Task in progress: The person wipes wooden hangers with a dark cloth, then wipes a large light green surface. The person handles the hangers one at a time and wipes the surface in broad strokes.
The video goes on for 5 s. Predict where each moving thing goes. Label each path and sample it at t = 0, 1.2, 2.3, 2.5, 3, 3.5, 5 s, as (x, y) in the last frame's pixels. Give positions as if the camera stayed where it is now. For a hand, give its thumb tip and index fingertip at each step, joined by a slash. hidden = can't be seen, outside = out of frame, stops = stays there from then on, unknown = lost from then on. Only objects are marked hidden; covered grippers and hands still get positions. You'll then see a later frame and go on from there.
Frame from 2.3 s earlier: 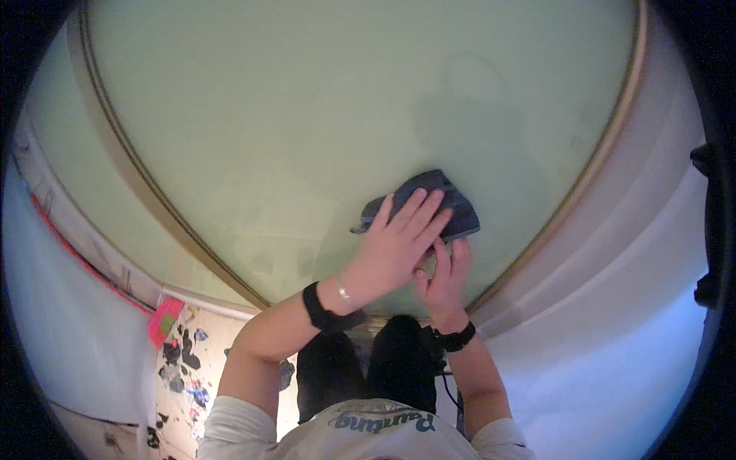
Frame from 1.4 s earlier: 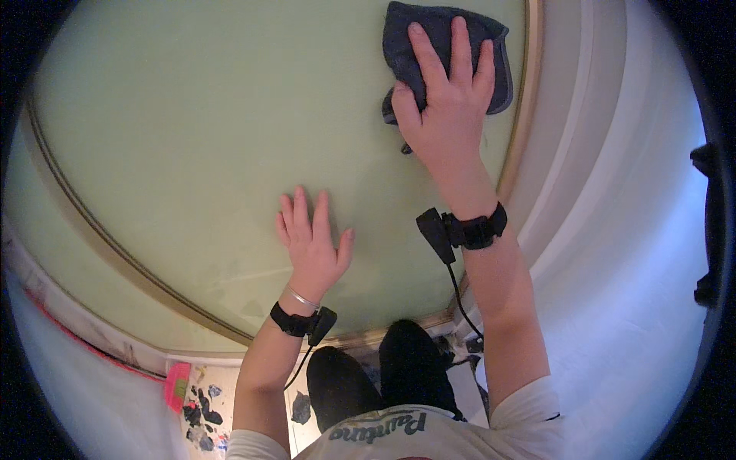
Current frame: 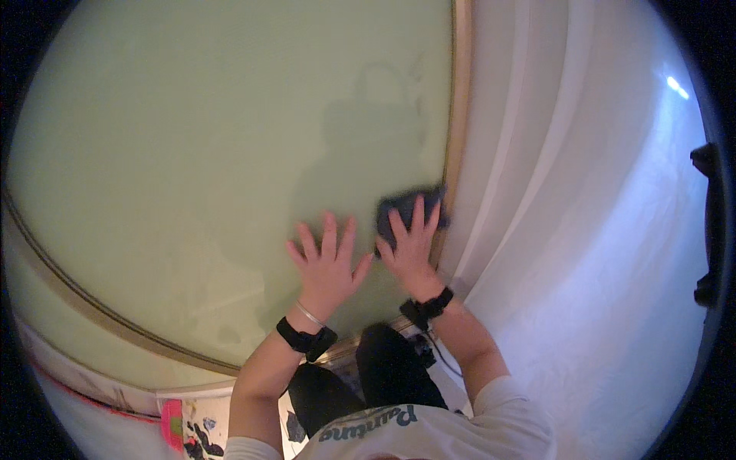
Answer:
dark blue-gray cloth: (411, 215) (365, 192) (336, 207) (327, 170) (248, 174) (138, 221) (153, 255)
left hand: (365, 256)/(347, 221) (324, 260)/(306, 244) (375, 220)/(356, 194) (338, 194)/(314, 163) (289, 200)/(268, 169) (174, 215)/(139, 205) (173, 257)/(143, 247)
right hand: (377, 241)/(388, 211) (347, 229)/(335, 210) (375, 226)/(376, 213) (376, 221)/(381, 206) (310, 237)/(309, 221) (219, 260)/(207, 247) (230, 286)/(223, 278)

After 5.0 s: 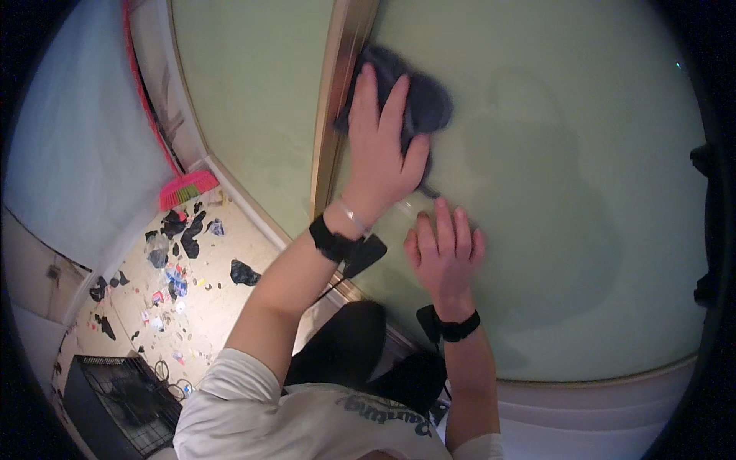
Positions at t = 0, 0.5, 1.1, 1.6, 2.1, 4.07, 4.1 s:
dark blue-gray cloth: (397, 106) (369, 195) (396, 261) (457, 260) (587, 154) (570, 327) (569, 329)
left hand: (413, 136)/(399, 83) (395, 217)/(374, 180) (408, 283)/(423, 264) (453, 287)/(481, 278) (576, 206)/(623, 182) (541, 330)/(564, 334) (538, 324)/(563, 330)
right hand: (417, 230)/(424, 216) (401, 261)/(405, 249) (436, 285)/(443, 275) (488, 310)/(498, 303) (502, 322)/(513, 315) (536, 326)/(565, 330) (533, 322)/(563, 327)

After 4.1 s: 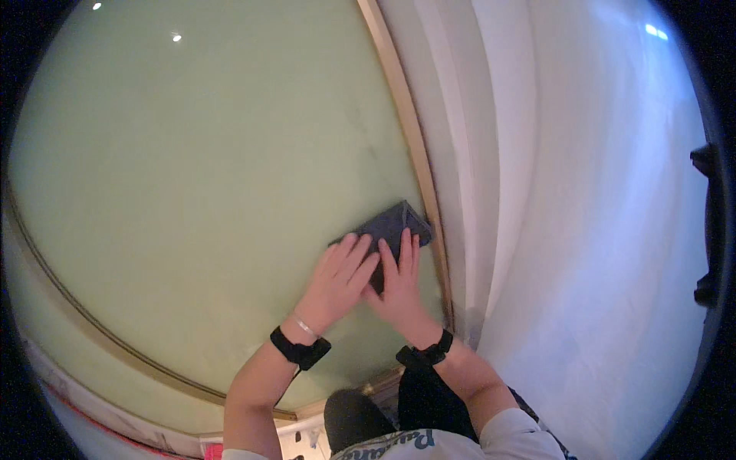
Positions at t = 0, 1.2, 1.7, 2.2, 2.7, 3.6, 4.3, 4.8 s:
dark blue-gray cloth: (386, 233) (347, 147) (379, 225) (336, 161) (398, 282) (378, 296) (371, 297) (387, 336)
light green sliding door with gold frame: (228, 193) (212, 206) (199, 203) stops
left hand: (361, 277)/(372, 250) (351, 265)/(335, 240) (352, 264)/(340, 238) (349, 272)/(341, 246) (357, 285)/(358, 264) (342, 321)/(344, 300) (338, 322)/(345, 301) (344, 331)/(355, 307)
right hand: (365, 278)/(382, 242) (348, 182)/(336, 136) (376, 253)/(370, 217) (338, 207)/(325, 158) (390, 307)/(383, 278) (367, 304)/(386, 279) (359, 308)/(381, 278) (391, 325)/(410, 326)

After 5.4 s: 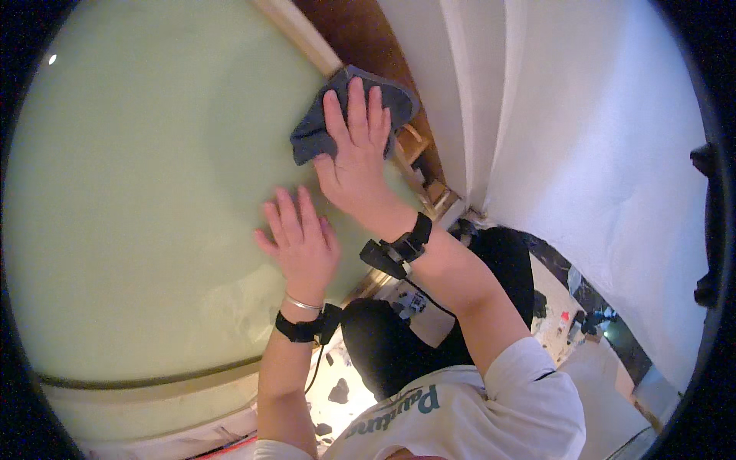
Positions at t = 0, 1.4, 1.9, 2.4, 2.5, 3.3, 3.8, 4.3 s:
dark blue-gray cloth: (351, 116) outside (277, 159) (297, 222) (301, 227) (240, 211) (132, 290) (199, 256)
left hand: (321, 220)/(304, 191) (305, 223)/(279, 205) (281, 232)/(251, 222) (277, 251)/(247, 256) (279, 252)/(250, 257) (279, 190)/(236, 197) (141, 259)/(114, 279) (224, 231)/(184, 239)
right hand: (328, 159)/(335, 97) (231, 59)/(181, 20) (284, 178)/(250, 192) (302, 239)/(280, 248) (309, 238)/(290, 248) (259, 187)/(232, 185) (218, 213)/(192, 207) (216, 227)/(182, 197)

